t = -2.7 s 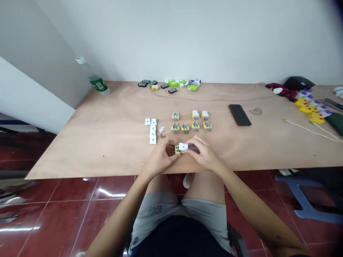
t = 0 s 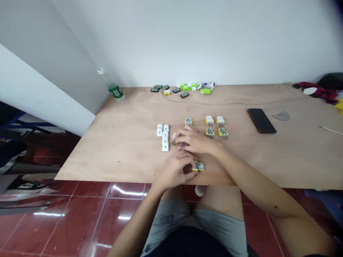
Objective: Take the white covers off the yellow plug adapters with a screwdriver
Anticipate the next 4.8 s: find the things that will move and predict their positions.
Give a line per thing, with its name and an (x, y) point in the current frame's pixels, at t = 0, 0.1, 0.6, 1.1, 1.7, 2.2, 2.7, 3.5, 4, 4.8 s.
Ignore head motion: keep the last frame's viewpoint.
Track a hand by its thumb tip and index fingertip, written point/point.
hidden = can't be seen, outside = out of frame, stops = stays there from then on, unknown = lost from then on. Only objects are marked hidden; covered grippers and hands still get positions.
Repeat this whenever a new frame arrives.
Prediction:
purple-handled screwdriver: (182, 144) (182, 144) (222, 149) (223, 152) (217, 154) (211, 156) (202, 158) (207, 155) (195, 151) (205, 155)
yellow plug adapter: (199, 166) (199, 166) (195, 161) stops
left hand: (196, 172)/(195, 171) (196, 172)/(195, 171) (195, 165)/(194, 164) (193, 164)/(192, 165) (194, 164)/(190, 164) (194, 164)/(189, 164) (193, 164)/(185, 168) (196, 166)/(185, 172) (191, 161)/(184, 171) (192, 163)/(184, 172)
right hand: (180, 145)/(178, 147) (179, 145)/(177, 147) (237, 142)/(221, 158) (233, 141)/(223, 159) (227, 144)/(218, 161) (216, 146)/(205, 148) (207, 144)/(206, 165) (221, 135)/(217, 137) (195, 142)/(187, 145) (207, 150)/(210, 156)

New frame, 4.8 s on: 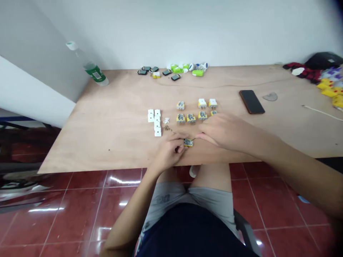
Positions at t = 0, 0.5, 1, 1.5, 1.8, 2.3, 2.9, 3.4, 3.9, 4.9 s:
purple-handled screwdriver: (197, 137) (197, 137) (198, 137) (197, 137) (197, 138) (214, 129) (209, 138) (205, 137) (205, 138) (189, 136)
left hand: (185, 147)/(177, 155) (184, 147)/(177, 155) (185, 147)/(178, 154) (185, 147)/(178, 154) (185, 147)/(178, 155) (185, 145)/(185, 138) (186, 144)/(187, 142) stops
right hand: (199, 132)/(202, 137) (203, 134)/(190, 137) (198, 137)/(184, 133) (198, 134)/(190, 133) (202, 134)/(192, 133) (209, 123)/(209, 130) (216, 131)/(209, 139) (210, 130)/(205, 139) (209, 132)/(205, 141) (183, 121)/(195, 136)

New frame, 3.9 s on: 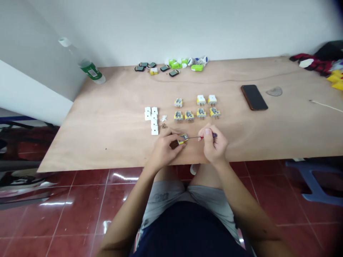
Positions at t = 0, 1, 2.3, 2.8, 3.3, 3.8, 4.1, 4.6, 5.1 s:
purple-handled screwdriver: (203, 136) (184, 135) (195, 136) (191, 138) (191, 139) (190, 138) (193, 138) (198, 136) (201, 134)
right hand: (207, 130)/(203, 140) (178, 119)/(192, 135) (199, 134)/(188, 130) (200, 137)/(193, 139) (193, 137)/(194, 136) (191, 137)/(180, 134) (192, 139)/(175, 128) (195, 136)/(187, 130) (196, 136)/(191, 132)

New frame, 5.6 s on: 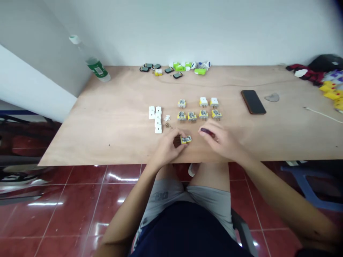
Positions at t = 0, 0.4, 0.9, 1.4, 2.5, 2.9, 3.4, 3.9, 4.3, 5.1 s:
purple-handled screwdriver: (206, 131) (195, 140) (194, 141) (196, 138) (176, 128) (175, 131) stops
left hand: (185, 143)/(184, 138) (184, 143)/(184, 139) (184, 143)/(184, 139) (186, 144)/(186, 136) (169, 125)/(172, 125) stops
right hand: (202, 133)/(200, 136) (190, 140)/(190, 142) (192, 140)/(190, 143) (192, 139)/(191, 141) (176, 129)/(172, 129) (173, 129)/(172, 132) (173, 129)/(171, 129) (174, 127)/(172, 127) (174, 126)/(170, 125) (173, 127)/(172, 129)

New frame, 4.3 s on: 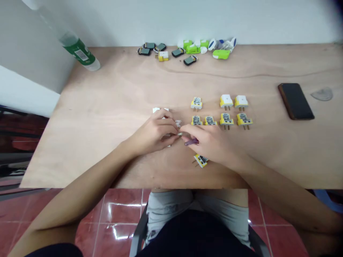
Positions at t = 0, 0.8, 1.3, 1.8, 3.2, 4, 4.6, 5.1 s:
purple-handled screwdriver: (190, 142) (189, 142) (189, 143) (188, 143) (190, 142) (219, 168) (229, 106) (232, 99)
yellow plug adapter: (202, 160) (202, 160) (202, 160) (202, 160) (202, 160) (208, 160) (218, 105) (211, 108)
left hand: (180, 137)/(180, 138) (180, 139)/(182, 138) (181, 140)/(183, 139) (181, 139)/(183, 139) (177, 126)/(177, 124) (167, 111)/(168, 113) stops
right hand: (186, 136)/(181, 134) (185, 137)/(184, 139) (186, 140)/(186, 142) (185, 140)/(185, 141) (188, 137)/(187, 142) (209, 165)/(206, 162) (221, 107)/(218, 106) (224, 104)/(220, 92)

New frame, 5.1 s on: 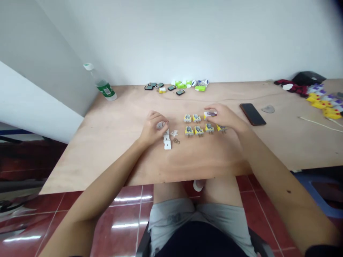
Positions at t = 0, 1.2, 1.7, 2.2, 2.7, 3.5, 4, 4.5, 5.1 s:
purple-handled screwdriver: (211, 114) (193, 155) (202, 115) (197, 126) (201, 122) (197, 122) (199, 134) hidden hidden
yellow plug adapter with white cover: (207, 115) (187, 151) (187, 151) (187, 151) (189, 151) (190, 153) stops
left hand: (167, 122)/(168, 125) (167, 134)/(173, 135) (175, 139)/(174, 140) (176, 139)/(160, 142) (189, 163)/(184, 156) (191, 157)/(187, 157) stops
right hand: (207, 118)/(203, 111) (185, 156)/(184, 150) (202, 100)/(203, 116) (197, 112)/(205, 120) (200, 103)/(204, 119) (198, 103)/(204, 121) (195, 124)/(205, 138) (193, 131)/(206, 139) (198, 135)/(207, 140)

